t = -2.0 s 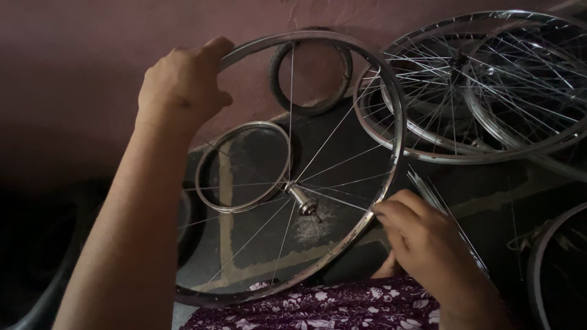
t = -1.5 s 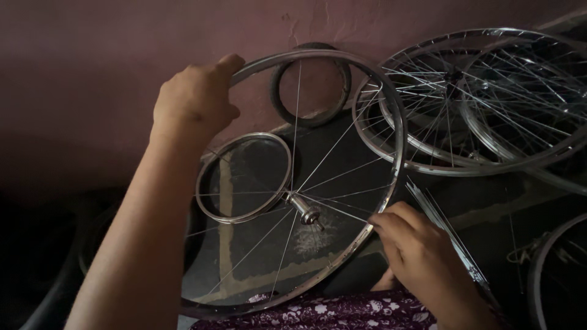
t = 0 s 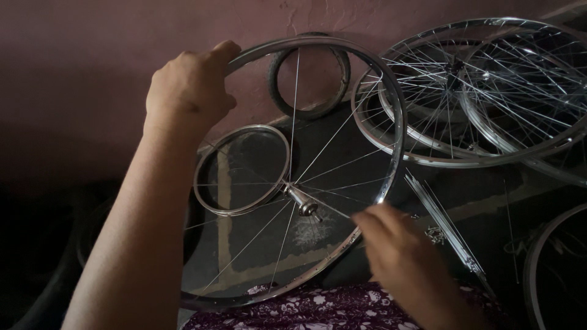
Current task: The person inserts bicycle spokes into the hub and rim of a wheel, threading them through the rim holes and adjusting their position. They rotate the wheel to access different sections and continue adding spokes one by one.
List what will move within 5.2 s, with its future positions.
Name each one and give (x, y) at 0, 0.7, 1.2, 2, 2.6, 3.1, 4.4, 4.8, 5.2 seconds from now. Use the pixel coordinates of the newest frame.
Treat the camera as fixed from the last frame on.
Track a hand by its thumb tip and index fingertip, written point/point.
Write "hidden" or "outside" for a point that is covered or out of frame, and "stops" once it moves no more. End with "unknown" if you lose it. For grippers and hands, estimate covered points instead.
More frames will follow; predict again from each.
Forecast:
partly spoked bicycle wheel: (278, 171) (273, 172) (265, 180) (267, 180) (267, 175) (271, 175) (268, 172) (266, 172) (262, 174)
thin metal spoke: (326, 204) (263, 178) (268, 172) (260, 176) (266, 177) (268, 179) (278, 166) hidden hidden
thin metal spoke: hidden hidden hidden hidden (381, 177) (348, 216) (335, 204) (273, 179) hidden
left hand: (228, 99)/(233, 54) (221, 92)/(239, 54) (231, 95)/(245, 59) (230, 89)/(243, 57) (229, 81)/(247, 51) (237, 69)/(256, 44) (233, 67)/(253, 42) stops
right hand: (364, 231)/(357, 220) (388, 158)/(388, 158) (441, 229)/(452, 225) (453, 217)/(458, 218) (475, 215)/(461, 210) (392, 236)/(388, 223) (377, 234)/(359, 210) (317, 208)/(334, 166) (468, 182)/(464, 179)

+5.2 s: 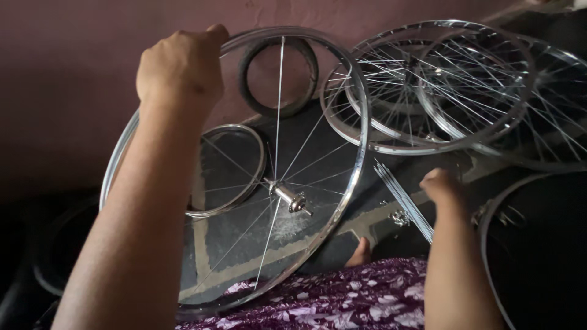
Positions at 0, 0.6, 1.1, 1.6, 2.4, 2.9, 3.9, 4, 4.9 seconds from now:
thin metal spoke: hidden hidden (407, 167) (361, 257) (313, 220) (312, 219) (249, 183) (249, 185) hidden
left hand: (199, 63)/(216, 43) (199, 62)/(216, 49) (202, 59)/(220, 41) (202, 55)/(218, 41) (196, 62)/(213, 45) (195, 63)/(213, 44) (191, 64)/(212, 40) (191, 65)/(211, 40) (207, 75)/(211, 44)
right hand: (428, 170)/(425, 167) (424, 192)/(427, 198) (446, 188)/(439, 186) (406, 244)/(396, 236) (340, 244)/(343, 239) (342, 240)/(342, 239) (303, 198)/(310, 178) (304, 198)/(314, 180) (349, 165)/(364, 143)

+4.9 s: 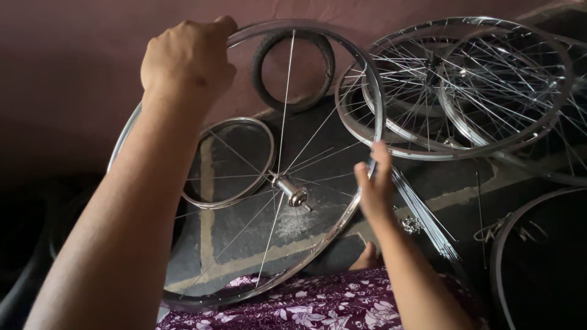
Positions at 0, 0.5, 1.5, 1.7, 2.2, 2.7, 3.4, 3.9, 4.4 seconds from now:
partly spoked bicycle wheel: (246, 164) (252, 164) (277, 129) (281, 130) (290, 127) (263, 154) (196, 152) (201, 148) (225, 163)
left hand: (219, 66)/(225, 34) (236, 61)/(227, 41) (260, 36)/(272, 20) (277, 49)/(271, 34) (244, 44)/(245, 26) (221, 93)/(204, 11) (151, 80)/(135, 6) (152, 66)/(139, 21) (207, 41)/(204, 24)
right hand: (359, 166)/(377, 143) (380, 163)/(405, 161) (378, 173)/(398, 166) (379, 176)/(402, 176) (425, 155)/(447, 137) (327, 247)/(343, 234) (322, 210)/(327, 207) (328, 211)/(330, 204) (382, 184)/(386, 170)

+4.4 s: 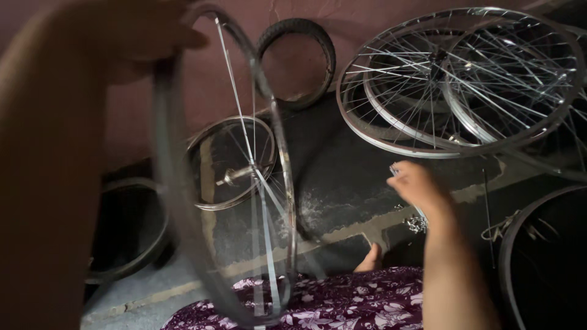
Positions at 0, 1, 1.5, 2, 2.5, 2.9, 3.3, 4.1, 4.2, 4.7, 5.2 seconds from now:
partly spoked bicycle wheel: (227, 165) (262, 133) (246, 110) (237, 110) (238, 113) (238, 114) (243, 115) (243, 114) (243, 113) (244, 111) (249, 119)
thin metal spoke: hidden hidden (453, 175) (406, 265) hidden hidden hidden hidden (299, 243) (260, 259) hidden
left hand: (207, 39)/(202, 22) outside/(213, 46) outside/(183, 10) (177, 14)/(174, 20) outside/(168, 23) outside/(175, 32) outside/(179, 29) outside/(176, 31) outside/(171, 25) outside/(180, 21) outside/(179, 36)
right hand: (387, 181)/(391, 167) (430, 203)/(437, 201) (471, 187)/(472, 184) (390, 200)/(384, 199) (357, 258)/(355, 258) (361, 271)/(361, 263) (351, 240)/(352, 243) (302, 257)/(301, 256) (297, 259)/(296, 258) (303, 243)/(279, 233) (278, 263)/(277, 255)

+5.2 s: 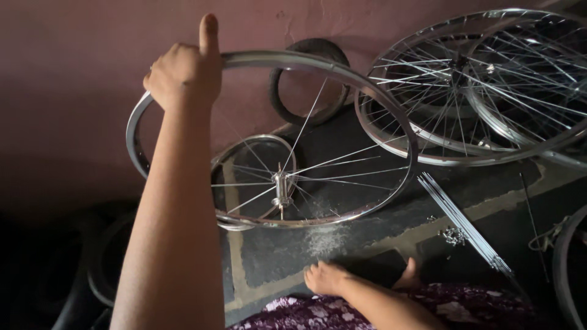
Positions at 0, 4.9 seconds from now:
right hand: (306, 282)/(304, 274) (323, 229)/(311, 209)

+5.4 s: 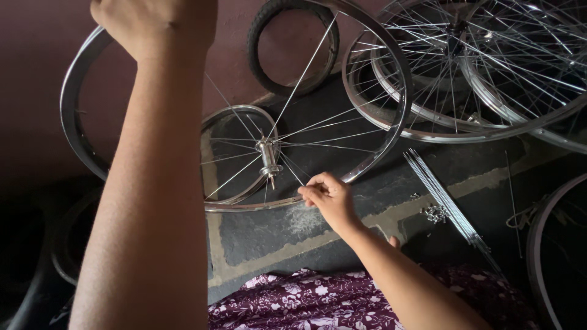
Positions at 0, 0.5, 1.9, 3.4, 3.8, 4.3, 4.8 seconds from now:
partly spoked bicycle wheel: hidden (237, 101) (214, 164) (220, 160) stops
thin metal spoke: (292, 171) (279, 161) hidden hidden hidden hidden hidden
right hand: (302, 190)/(305, 187) (305, 191)/(301, 167) (321, 181)/(313, 156) (314, 191)/(298, 207) (367, 142)/(372, 137) (280, 248)/(268, 249) (374, 141)/(359, 118)

